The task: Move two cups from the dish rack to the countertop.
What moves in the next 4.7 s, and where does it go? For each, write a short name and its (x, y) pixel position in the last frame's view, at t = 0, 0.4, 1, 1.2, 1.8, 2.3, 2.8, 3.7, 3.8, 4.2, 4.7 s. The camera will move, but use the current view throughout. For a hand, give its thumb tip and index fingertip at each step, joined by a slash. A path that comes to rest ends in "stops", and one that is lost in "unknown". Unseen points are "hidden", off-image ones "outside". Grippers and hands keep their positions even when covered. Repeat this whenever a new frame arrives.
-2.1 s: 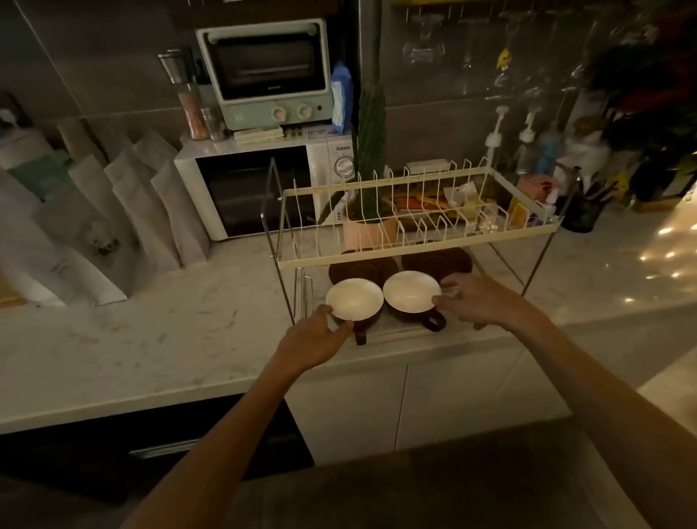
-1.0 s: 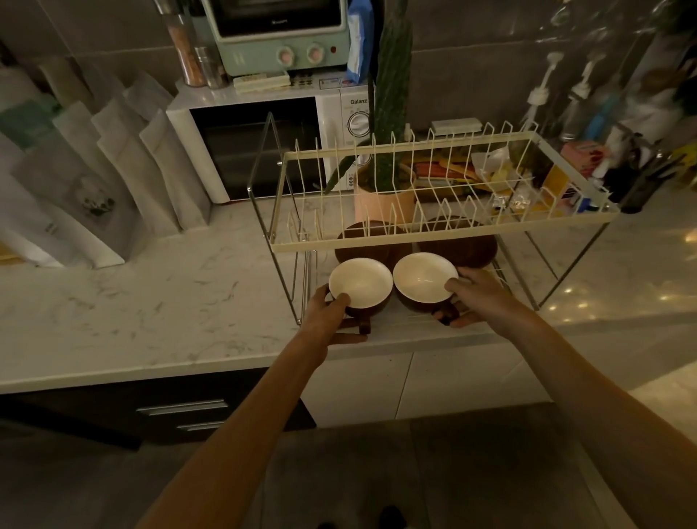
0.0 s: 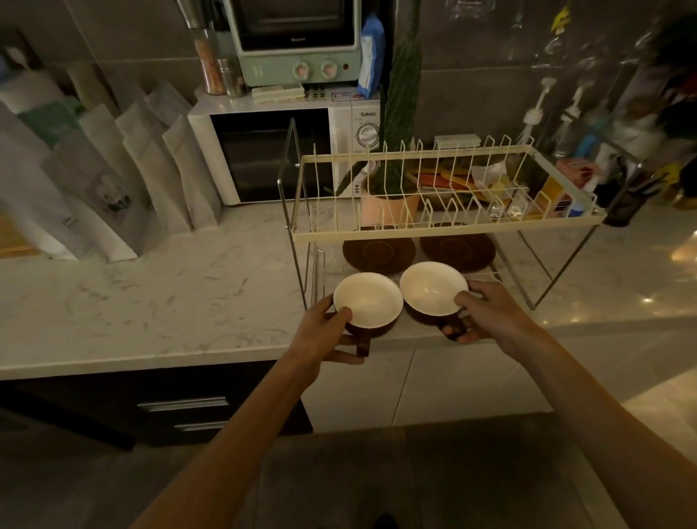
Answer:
brown cup with white inside: (368, 304) (320, 335) (210, 361) (175, 356) (112, 311) (101, 292) (79, 294) (73, 297) stops
brown cup with white inside: (433, 292) (387, 311) (293, 332) (263, 328) (197, 283) (171, 267) (149, 269) (140, 271) stops
left hand: (350, 313)/(345, 293) (301, 345)/(294, 322) (190, 377)/(187, 360) (154, 374)/(151, 359) (91, 325)/(91, 316) (82, 302)/(83, 296) (58, 305)/(60, 298) (53, 308)/(53, 301) (53, 307)/(50, 301) (57, 294)/(34, 283) (147, 310)/(152, 286)
right hand: (456, 300)/(451, 283) (412, 316)/(404, 297) (318, 331)/(309, 312) (288, 327)/(282, 309) (215, 285)/(219, 274) (186, 271)/(188, 264) (163, 271)/(167, 266) (154, 274)/(158, 271) (151, 273)/(159, 269) (142, 262)/(165, 250) (181, 293)/(193, 278)

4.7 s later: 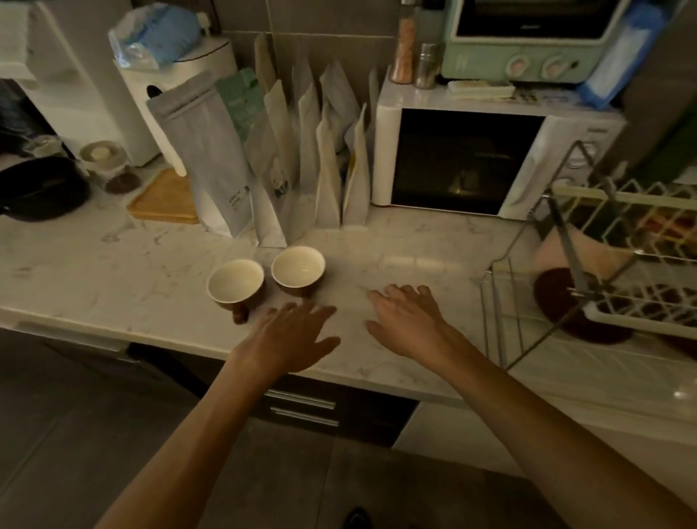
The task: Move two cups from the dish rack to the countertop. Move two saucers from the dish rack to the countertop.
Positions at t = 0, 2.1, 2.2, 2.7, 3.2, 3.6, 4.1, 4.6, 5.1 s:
brown saucer: (580, 305) hidden hidden hidden (574, 329) (592, 372) (548, 431) (445, 408) (390, 333)

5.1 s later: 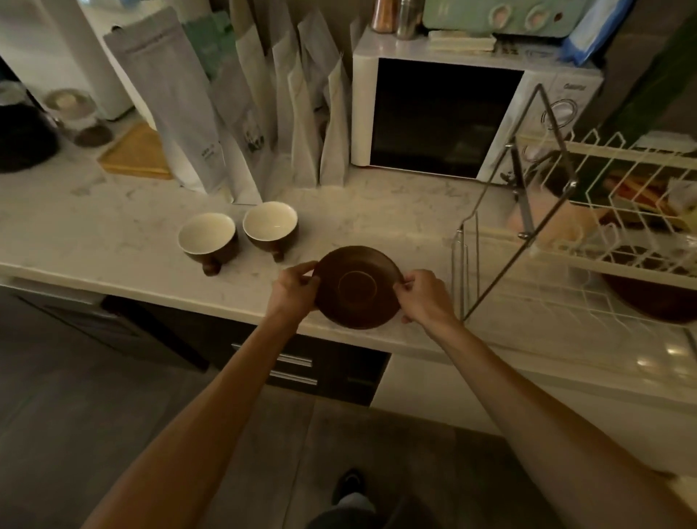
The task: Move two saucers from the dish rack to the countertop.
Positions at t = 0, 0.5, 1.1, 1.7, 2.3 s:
brown saucer: (357, 287) (364, 238) (370, 234) stops
left hand: (316, 278)/(319, 263) (329, 237)/(332, 229) (334, 230)/(338, 219) (339, 232)/(340, 224) (362, 268)/(359, 257)
right hand: (397, 280)/(394, 286) (401, 242)/(395, 242) (405, 241)/(404, 235) (405, 240)/(407, 236) (383, 257)/(381, 244)

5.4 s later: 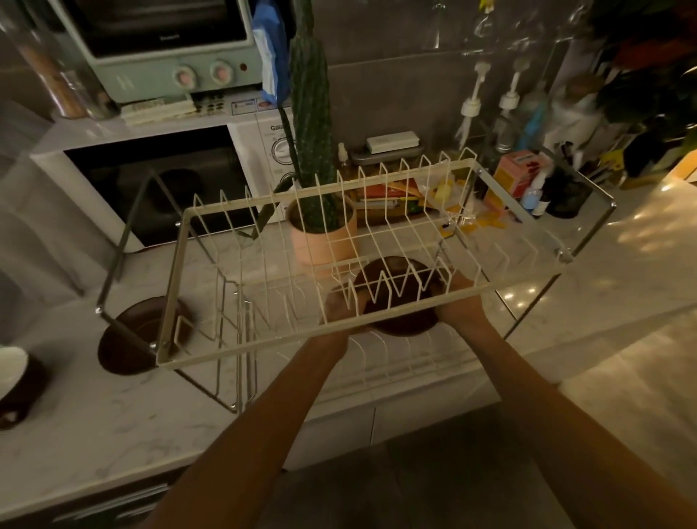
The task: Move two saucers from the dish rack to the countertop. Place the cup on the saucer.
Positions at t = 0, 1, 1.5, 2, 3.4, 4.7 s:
brown saucer: (400, 296) (298, 440) (161, 500) (123, 441) (136, 435) (136, 435)
left hand: (356, 304)/(349, 316) (245, 453)/(249, 427) (85, 509)/(106, 491) (53, 444)/(69, 440) outside/(12, 421) outside
right hand: (428, 287)/(425, 291) (339, 415)/(335, 414) (205, 469)/(208, 461) (171, 415)/(171, 410) (108, 377)/(138, 345) (16, 367)/(33, 351)

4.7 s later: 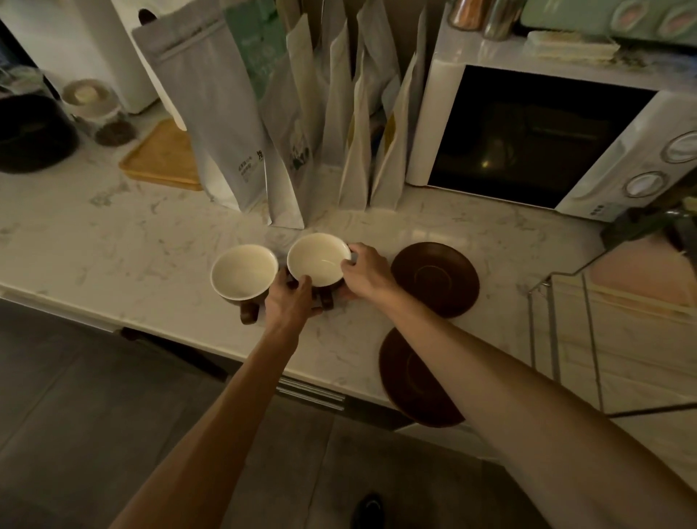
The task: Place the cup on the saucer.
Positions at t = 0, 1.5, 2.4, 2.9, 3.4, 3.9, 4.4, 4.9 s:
brown cup with white inside: (245, 276) (245, 276) (245, 276) (245, 276) (245, 276) (249, 275) (270, 275) (349, 300)
brown cup with white inside: (319, 263) (441, 267) stops
left hand: (307, 275)/(295, 265) (423, 275)/(416, 261) (420, 271)/(418, 260) (304, 257)/(299, 232) (204, 278)/(185, 264) (232, 283)/(218, 265) (254, 281)/(238, 259) (339, 308)/(317, 277)
right hand: (342, 261)/(344, 249) (467, 274)/(462, 268) (467, 269)/(472, 265) (356, 244)/(363, 233) (259, 259)/(274, 248) (275, 271)/(278, 265) (299, 269)/(301, 266) (385, 296)/(381, 294)

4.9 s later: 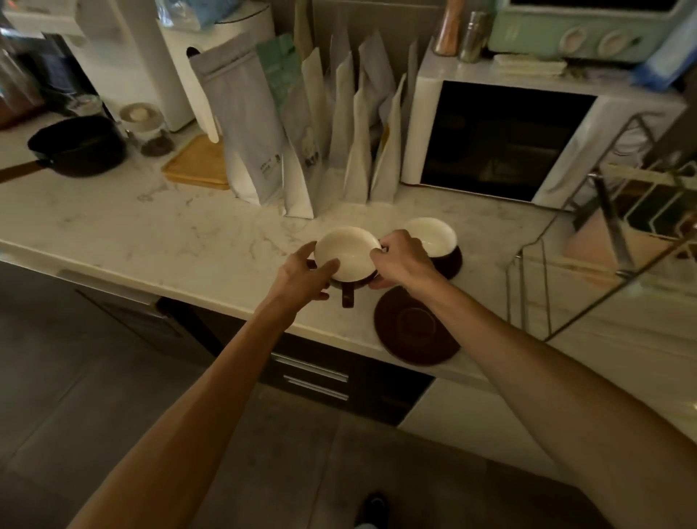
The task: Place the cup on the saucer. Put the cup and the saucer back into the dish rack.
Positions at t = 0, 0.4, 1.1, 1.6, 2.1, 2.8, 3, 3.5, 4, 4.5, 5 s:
brown cup with white inside: (347, 259) (407, 294) (423, 313) (422, 313) (422, 312) (423, 327) (429, 341) (495, 406) (628, 447) outside outside
brown saucer: (415, 324) (415, 324) (415, 324) (415, 324) (413, 336) (414, 351) (419, 365) (472, 426) (586, 464) (694, 422) outside
left hand: (339, 259)/(322, 240) (397, 293)/(382, 273) (415, 312)/(404, 293) (407, 309)/(398, 292) (398, 299)/(384, 292) (401, 321)/(395, 305) (407, 337)/(398, 318) (474, 401)/(455, 372) (610, 439)/(585, 403) outside outside
right hand: (376, 254)/(374, 254) (435, 293)/(432, 290) (451, 315)/(447, 307) (449, 313)/(447, 304) (456, 299)/(462, 296) (451, 324)/(450, 312) (460, 337)/(457, 323) (534, 409)/(523, 385) (682, 456)/(660, 426) outside outside

